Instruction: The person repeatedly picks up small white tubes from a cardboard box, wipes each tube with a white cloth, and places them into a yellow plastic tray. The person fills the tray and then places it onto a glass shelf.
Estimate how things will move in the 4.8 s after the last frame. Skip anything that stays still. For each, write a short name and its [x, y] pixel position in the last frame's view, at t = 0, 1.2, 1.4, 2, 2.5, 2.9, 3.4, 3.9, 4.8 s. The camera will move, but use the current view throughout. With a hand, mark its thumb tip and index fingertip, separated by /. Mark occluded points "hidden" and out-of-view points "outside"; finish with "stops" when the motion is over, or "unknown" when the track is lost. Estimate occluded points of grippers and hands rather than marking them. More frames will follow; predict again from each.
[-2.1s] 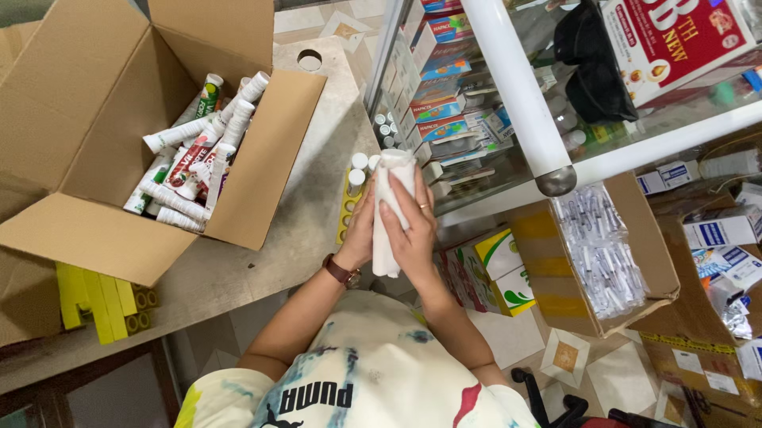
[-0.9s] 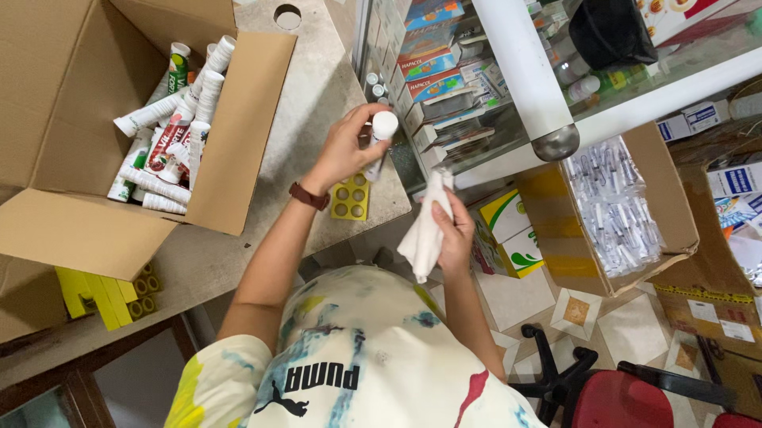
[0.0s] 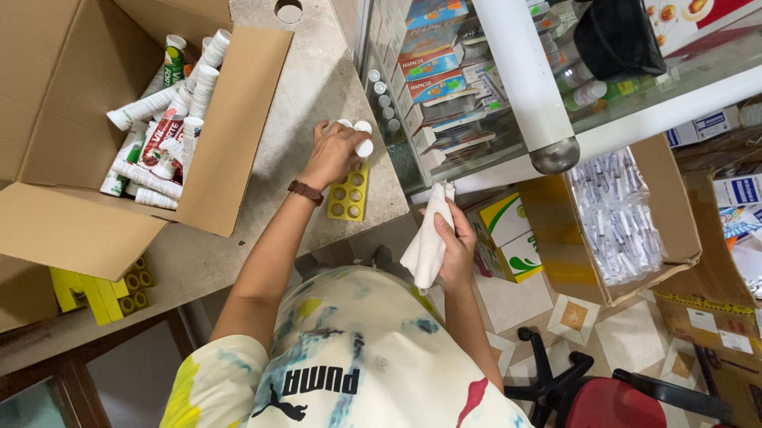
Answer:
white cloth: [429, 238] [365, 233] [337, 237] [310, 236] [304, 238] [301, 234] [360, 230] [363, 222] [420, 226]
white tube with purple label: hidden [202, 69] [202, 69] [202, 69] [193, 39] [168, 70] [328, 172] [379, 176] [367, 171]
left hand: [359, 161]/[369, 139] [252, 94]/[244, 72] [126, 26]/[114, 13] [198, 74]/[199, 62] [168, 52]/[164, 38] [132, 66]/[123, 30] [313, 156]/[289, 107] [356, 172]/[378, 151] [353, 150]/[373, 131]
right hand: [438, 217]/[438, 198] [369, 206]/[366, 184] [336, 206]/[335, 185] [312, 206]/[315, 185] [306, 208]/[310, 190] [306, 205]/[310, 180] [377, 204]/[377, 181] [360, 203]/[365, 174] [432, 208]/[434, 183]

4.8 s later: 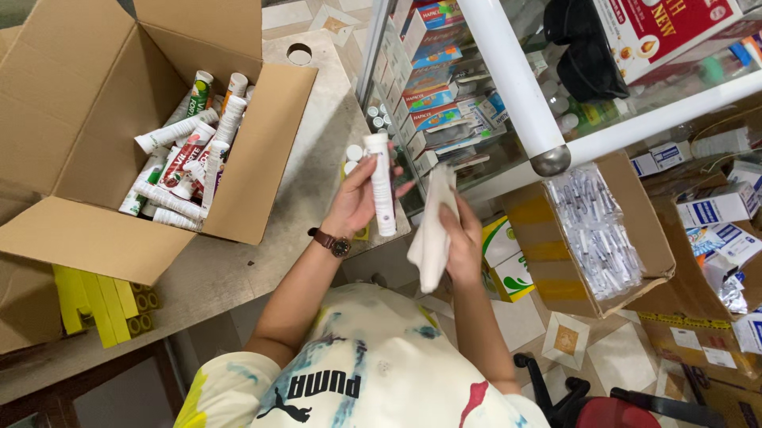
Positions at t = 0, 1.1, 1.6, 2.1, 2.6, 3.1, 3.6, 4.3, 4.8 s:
white cloth: [433, 231] [413, 250] [434, 254] [432, 252] [432, 253] [415, 247] [346, 243] [319, 248] [307, 249]
white tube with purple label: [381, 184] [361, 166] [343, 182] [348, 188] [357, 194] [351, 187] stops
white tube with purple label: hidden hidden hidden hidden hidden hidden hidden [230, 166] [186, 146]
left hand: [373, 160]/[390, 145] [353, 144]/[351, 131] [349, 175]/[333, 161] [358, 191]/[349, 173] [363, 199]/[357, 177] [365, 206]/[353, 173] [178, 54]/[162, 40] [238, 153]/[224, 142] [190, 141]/[169, 123]
right hand: [445, 213]/[445, 192] [412, 235]/[414, 215] [439, 229]/[439, 211] [436, 229]/[435, 213] [436, 230]/[435, 213] [419, 219]/[414, 202] [346, 213]/[341, 199] [319, 220]/[321, 208] [305, 218]/[307, 204]

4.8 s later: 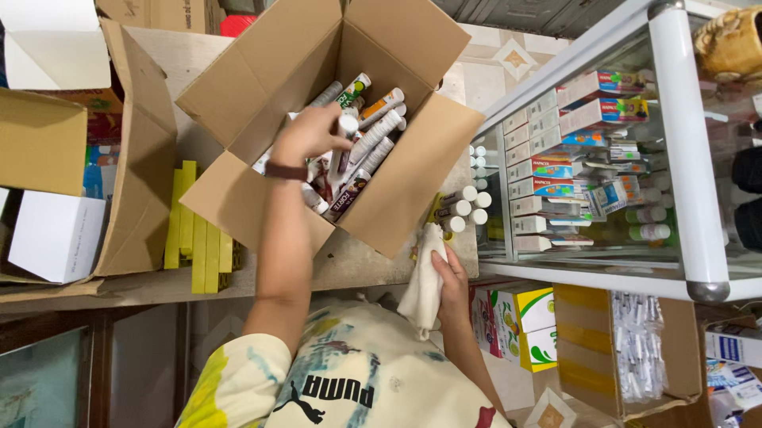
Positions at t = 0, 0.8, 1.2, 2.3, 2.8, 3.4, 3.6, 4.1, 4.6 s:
white cloth: [423, 283] [534, 293] [549, 288] [553, 303] [526, 291] [497, 326] [527, 326] [512, 321] [523, 322]
white tube with purple label: [342, 149] [526, 254] [539, 256] [512, 245] [499, 251] [502, 225] [521, 244] [514, 252] [465, 245]
left hand: [349, 147]/[335, 124] [515, 286]/[535, 278] [549, 274]/[552, 243] [524, 245]/[532, 224] [497, 249]/[511, 240] [514, 233]/[523, 209] [534, 252]/[538, 224] [530, 259]/[528, 238] [475, 256]/[489, 239]
right hand: [434, 255]/[432, 239] [566, 265]/[536, 235] [573, 274]/[572, 250] [577, 292]/[571, 268] [524, 275]/[537, 255] [500, 303]/[495, 280] [551, 298]/[526, 275] [537, 299]/[525, 279] [545, 300]/[541, 284]

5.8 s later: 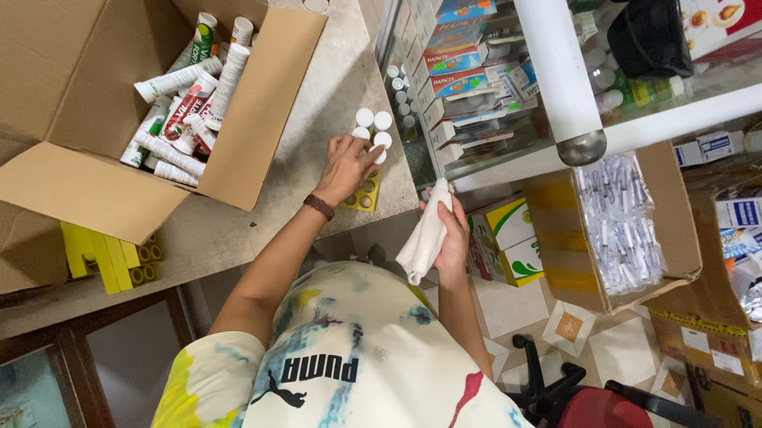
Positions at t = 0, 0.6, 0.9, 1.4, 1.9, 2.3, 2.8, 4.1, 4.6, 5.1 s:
white cloth: [426, 234] [419, 228] [400, 223] [311, 212] [298, 202] [294, 203] [330, 208] [414, 235] [351, 226] [397, 251]
white tube with purple label: hidden hidden hidden [204, 82] [204, 82] [229, 86] [101, 35] [356, 193] [340, 176] [333, 160]
left hand: [375, 168]/[383, 151] [370, 170]/[384, 148] [361, 193]/[370, 167] [151, 88]/[143, 58] [200, 119]/[199, 106] [258, 107]/[245, 88] [151, 51]/[190, 45] [347, 172]/[376, 182] [333, 167]/[372, 147] [332, 154]/[344, 121]
right hand: [443, 205]/[442, 188] [440, 198]/[416, 180] [417, 184]/[387, 169] [316, 176]/[292, 161] [305, 163]/[289, 148] [307, 165]/[288, 153] [346, 176]/[324, 152] [430, 210]/[432, 185] [342, 216]/[339, 192] [397, 233]/[392, 214]

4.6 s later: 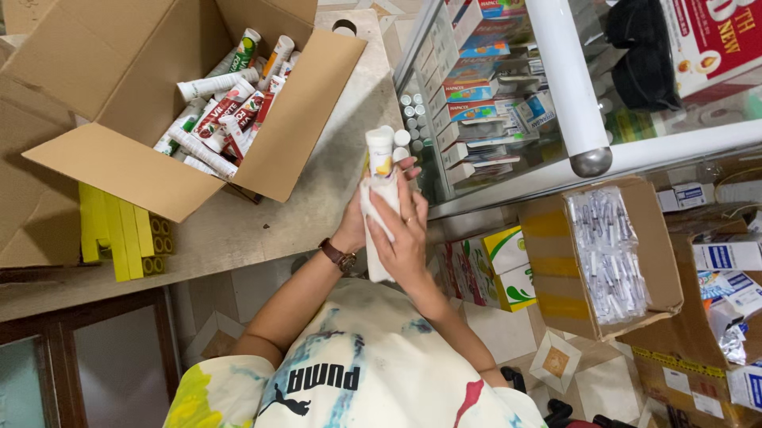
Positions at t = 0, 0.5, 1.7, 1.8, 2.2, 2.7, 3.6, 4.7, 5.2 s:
white cloth: [380, 226] [413, 258] [382, 250] [392, 250] [433, 241] [429, 244] [430, 243] [356, 219] [285, 200]
white tube with purple label: [381, 176] [375, 163] [364, 156] [359, 157] [357, 183] [363, 186] [372, 191] [359, 174] [359, 174]
left hand: [365, 172]/[400, 158] [365, 160]/[376, 133] [361, 146]/[347, 117] [360, 147]/[350, 123] [364, 185]/[352, 166] [368, 195]/[368, 174] [379, 198]/[373, 176] [309, 210]/[319, 175] [181, 114]/[189, 106]
right hand: [371, 217]/[373, 194] [414, 240]/[409, 223] [381, 229]/[378, 213] [394, 227]/[390, 214] [450, 215]/[446, 201] [446, 217]/[439, 204] [444, 216]/[438, 203] [366, 183]/[346, 166] [285, 168]/[279, 142]

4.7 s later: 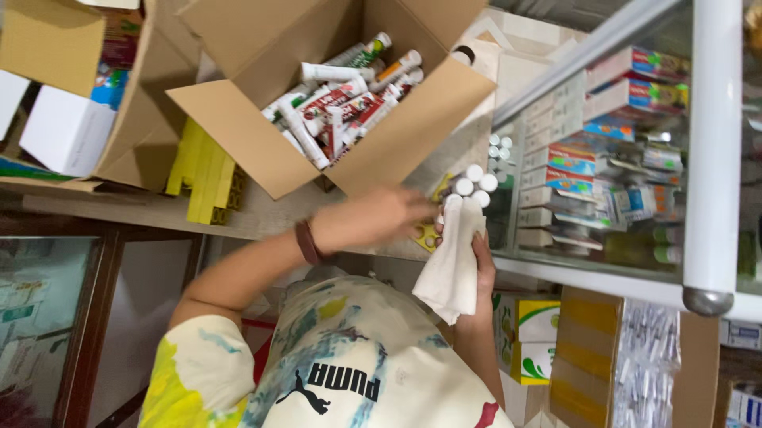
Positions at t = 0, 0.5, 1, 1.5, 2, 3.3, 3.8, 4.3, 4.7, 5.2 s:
white cloth: [451, 264] [397, 224] [399, 223] [396, 219] [394, 227] [503, 263] [465, 304] [534, 266] [513, 255] [487, 250]
white tube with maroon label: hidden [375, 113] [375, 113] [375, 113] [384, 119] [518, 255] [522, 224] [510, 252] [500, 244] [507, 221]
left hand: [413, 239]/[437, 212] [313, 97]/[322, 91] [309, 119]/[309, 116] [335, 123]/[339, 123] [363, 151]/[379, 144] [495, 234]/[512, 216] [503, 208]/[510, 178] [499, 245]/[509, 221] [491, 230]/[504, 214] [477, 201]/[505, 199]
right hand: [478, 236]/[457, 208] [414, 197]/[405, 164] [416, 196]/[410, 182] [412, 195]/[408, 181] [411, 201]/[407, 186] [526, 250]/[532, 230] [461, 290]/[475, 271] [532, 259]/[570, 259] [511, 252]/[539, 228] [467, 260]/[487, 231]

